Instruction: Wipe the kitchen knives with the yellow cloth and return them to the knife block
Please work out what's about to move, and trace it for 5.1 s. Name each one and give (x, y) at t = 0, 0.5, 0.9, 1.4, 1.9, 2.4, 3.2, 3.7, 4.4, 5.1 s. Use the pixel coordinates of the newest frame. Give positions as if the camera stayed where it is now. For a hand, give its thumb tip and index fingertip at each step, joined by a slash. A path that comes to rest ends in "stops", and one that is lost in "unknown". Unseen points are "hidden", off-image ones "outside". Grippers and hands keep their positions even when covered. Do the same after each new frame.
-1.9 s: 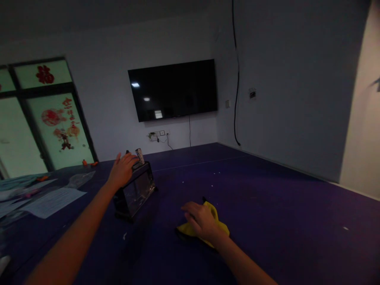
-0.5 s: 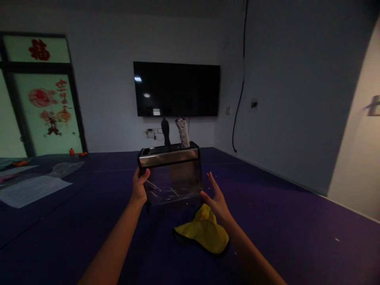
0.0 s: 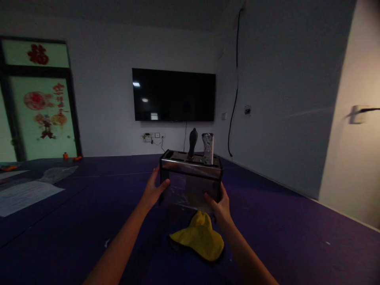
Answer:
black knife block: (191, 183) (229, 180) (234, 182) stops
yellow cloth: (199, 237) (199, 237) (199, 237) (199, 237) (199, 237) (212, 211) (252, 232) stops
cleaver with silver patterned handle: (208, 150) (234, 153) (240, 156) (234, 158) stops
left hand: (168, 178)/(163, 166) (155, 169)/(155, 172) (157, 172)/(159, 178) (160, 174)/(163, 182) (170, 197)/(174, 208) (171, 214)/(175, 224) (174, 216)/(175, 225) (164, 212)/(168, 223) (170, 214)/(172, 223) (170, 215)/(171, 226)
right hand: (205, 194)/(215, 178) (230, 189)/(254, 184) (233, 190)/(258, 188) (230, 190)/(253, 187) (207, 194)/(205, 186) (210, 192)/(210, 192) (212, 196)/(210, 192) (177, 217)/(182, 222) (186, 213)/(180, 206) (195, 214)/(178, 201)

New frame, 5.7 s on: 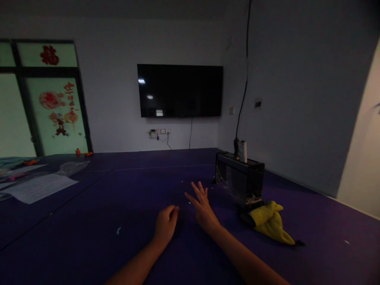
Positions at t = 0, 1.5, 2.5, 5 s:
black knife block: (239, 178) (239, 178) (226, 172) (132, 181)
yellow cloth: (270, 222) (270, 222) (270, 222) (248, 206)
cleaver with silver patterned handle: (243, 152) (244, 152) (230, 144) (142, 148)
left hand: (178, 207)/(179, 218) (181, 209)/(181, 221) (181, 209)/(182, 216) (131, 175)/(113, 174)
right hand: (201, 208)/(184, 194) (239, 167)/(265, 163) (227, 160)/(243, 151) (239, 184)/(240, 178)

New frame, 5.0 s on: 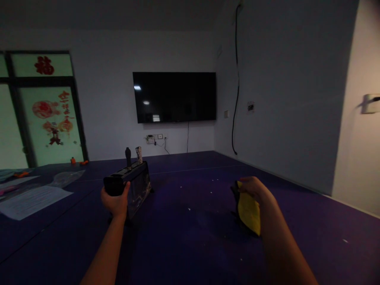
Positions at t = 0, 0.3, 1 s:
yellow cloth: (248, 210) (225, 195) (191, 206)
left hand: (129, 183)/(110, 184) (131, 184)/(102, 183) (181, 180)/(180, 186)
right hand: (237, 187)/(238, 181) (221, 175)/(218, 165) (188, 177)/(182, 166)

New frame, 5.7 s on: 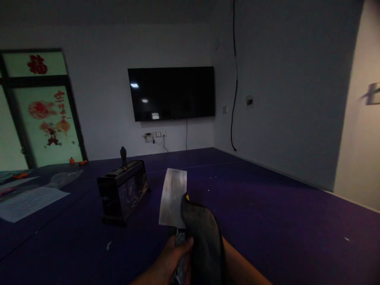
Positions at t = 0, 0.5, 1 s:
left hand: (191, 235)/(192, 246) (194, 248)/(192, 242) (193, 249)/(190, 241)

